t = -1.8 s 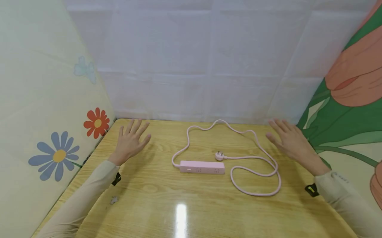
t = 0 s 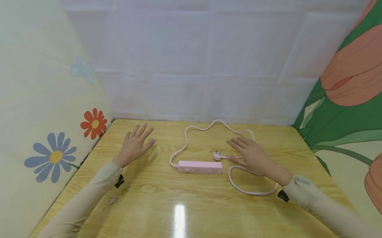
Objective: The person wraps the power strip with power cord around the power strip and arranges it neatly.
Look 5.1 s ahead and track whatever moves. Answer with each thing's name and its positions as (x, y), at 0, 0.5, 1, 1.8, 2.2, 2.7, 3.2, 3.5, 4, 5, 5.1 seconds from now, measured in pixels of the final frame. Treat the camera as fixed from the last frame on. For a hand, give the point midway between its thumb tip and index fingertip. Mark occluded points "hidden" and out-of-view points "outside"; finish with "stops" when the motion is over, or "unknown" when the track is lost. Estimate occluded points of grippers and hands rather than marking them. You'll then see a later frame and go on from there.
pink power strip with cord: (201, 167) (201, 167) (201, 167) (201, 167) (201, 167) (201, 167) (201, 166) (203, 166) (207, 168) (211, 157) (211, 156)
left hand: (154, 135) (155, 137) (155, 138) (158, 138) (159, 139) (159, 140) (160, 140) (160, 140) (161, 140) (166, 144) (167, 144)
right hand: (231, 151) (220, 159) (216, 161) (210, 166) (208, 168) (207, 169) (209, 167) (213, 167) (212, 171) (217, 159) (217, 159)

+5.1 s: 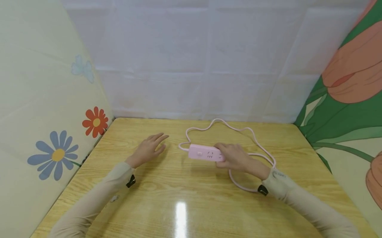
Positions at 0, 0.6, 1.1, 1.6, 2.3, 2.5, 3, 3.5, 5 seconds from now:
pink power strip with cord: (211, 154) (213, 152) (211, 153) (213, 154) (212, 162) (214, 160) (214, 164) (215, 162) (209, 166)
left hand: (167, 142) (180, 144) (188, 148) (191, 149) (194, 153) (195, 153) (196, 155) (193, 157) (205, 153)
right hand: (218, 156) (218, 155) (215, 156) (217, 156) (215, 164) (216, 163) (219, 167) (220, 164) (213, 170)

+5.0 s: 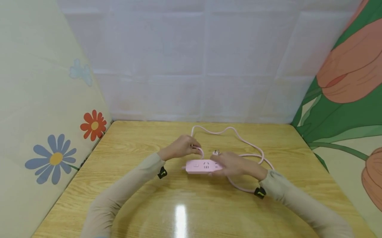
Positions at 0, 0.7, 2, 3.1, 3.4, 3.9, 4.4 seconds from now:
pink power strip with cord: (208, 167) (212, 154) (216, 136) (216, 136) (216, 136) (216, 136) (214, 142)
left hand: (204, 154) (206, 146) (211, 158) (213, 162) (214, 161) (210, 163) (208, 166)
right hand: (212, 171) (216, 158) (221, 141) (220, 142) (221, 142) (220, 143) (218, 148)

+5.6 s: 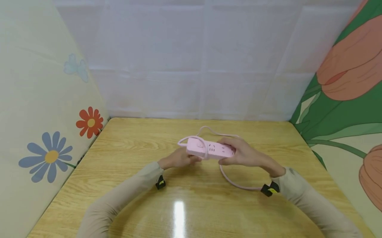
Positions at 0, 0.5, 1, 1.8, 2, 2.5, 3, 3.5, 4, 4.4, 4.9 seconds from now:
pink power strip with cord: (212, 149) (216, 141) (213, 149) (212, 168) (212, 170) (213, 171) (214, 167) (213, 151) (210, 151) (214, 146) (217, 140)
left hand: (205, 157) (199, 157) (198, 153) (198, 157) (198, 157) (193, 156) (195, 149) (196, 138) (204, 143) (206, 145) (211, 147)
right hand: (219, 156) (223, 148) (221, 155) (222, 171) (222, 173) (223, 174) (224, 171) (222, 158) (217, 156) (221, 151) (226, 146)

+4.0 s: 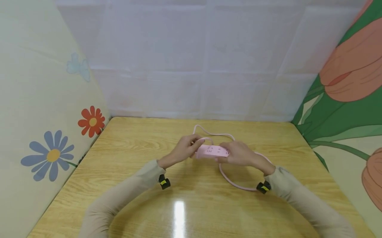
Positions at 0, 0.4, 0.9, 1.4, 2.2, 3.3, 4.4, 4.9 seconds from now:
pink power strip with cord: (212, 151) (215, 146) (219, 141) (221, 134) (222, 128) (223, 127) (223, 129) (221, 132)
left hand: (206, 143) (208, 146) (212, 147) (208, 156) (213, 158) (210, 164) (213, 165) (210, 161)
right hand: (219, 157) (223, 151) (227, 146) (229, 140) (231, 135) (232, 133) (232, 136) (230, 138)

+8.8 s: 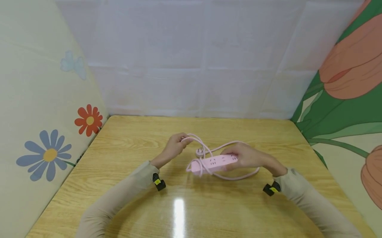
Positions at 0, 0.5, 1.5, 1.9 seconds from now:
pink power strip with cord: (214, 163) (213, 160) (216, 147) (218, 138)
left hand: (193, 142) (196, 139) (205, 146) (210, 146)
right hand: (224, 167) (222, 162) (222, 151) (226, 144)

